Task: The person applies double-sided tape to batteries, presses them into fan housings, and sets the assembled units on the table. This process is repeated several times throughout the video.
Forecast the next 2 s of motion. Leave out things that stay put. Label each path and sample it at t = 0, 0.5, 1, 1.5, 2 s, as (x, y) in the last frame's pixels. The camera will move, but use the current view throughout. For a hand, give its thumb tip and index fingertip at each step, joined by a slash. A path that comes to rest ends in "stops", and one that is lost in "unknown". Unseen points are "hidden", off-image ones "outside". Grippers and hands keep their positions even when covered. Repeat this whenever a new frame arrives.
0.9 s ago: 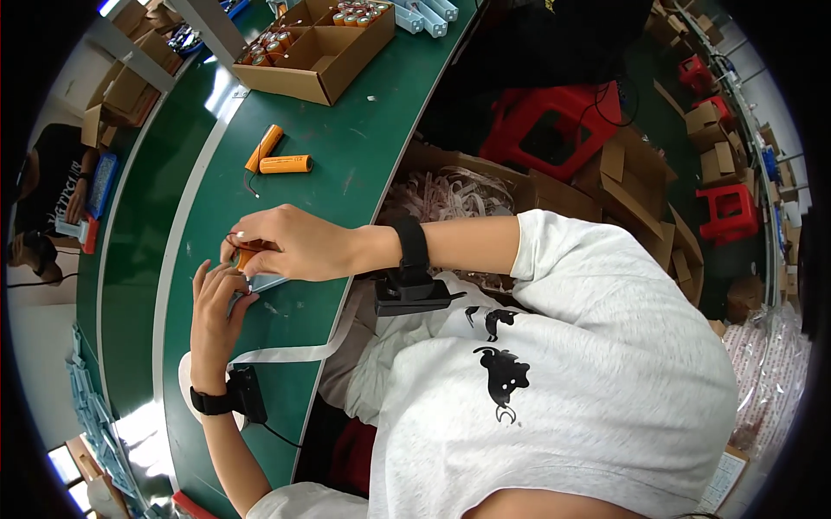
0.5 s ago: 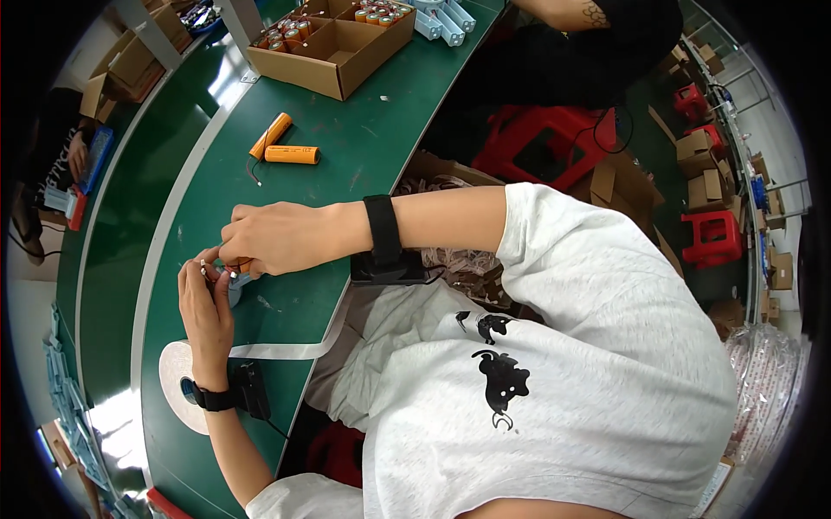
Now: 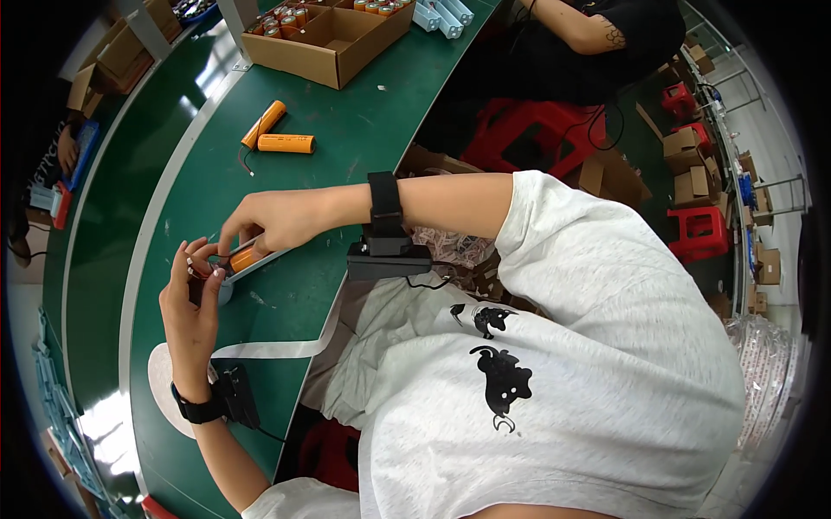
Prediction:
light blue fan housing: (234, 274) (239, 275) (239, 261) (92, 221) (102, 215)
orange battery with wires: (248, 257) (256, 259) (262, 244) (90, 202) (101, 194)
left hand: (220, 270)/(202, 236) (235, 280)/(228, 262) (233, 288)/(219, 256) (102, 243)/(88, 245) (129, 409)/(109, 386)
right hand: (258, 256)/(237, 259) (274, 262)/(255, 263) (272, 255)/(257, 249) (254, 45)/(257, 22) (250, 38)/(256, 33)

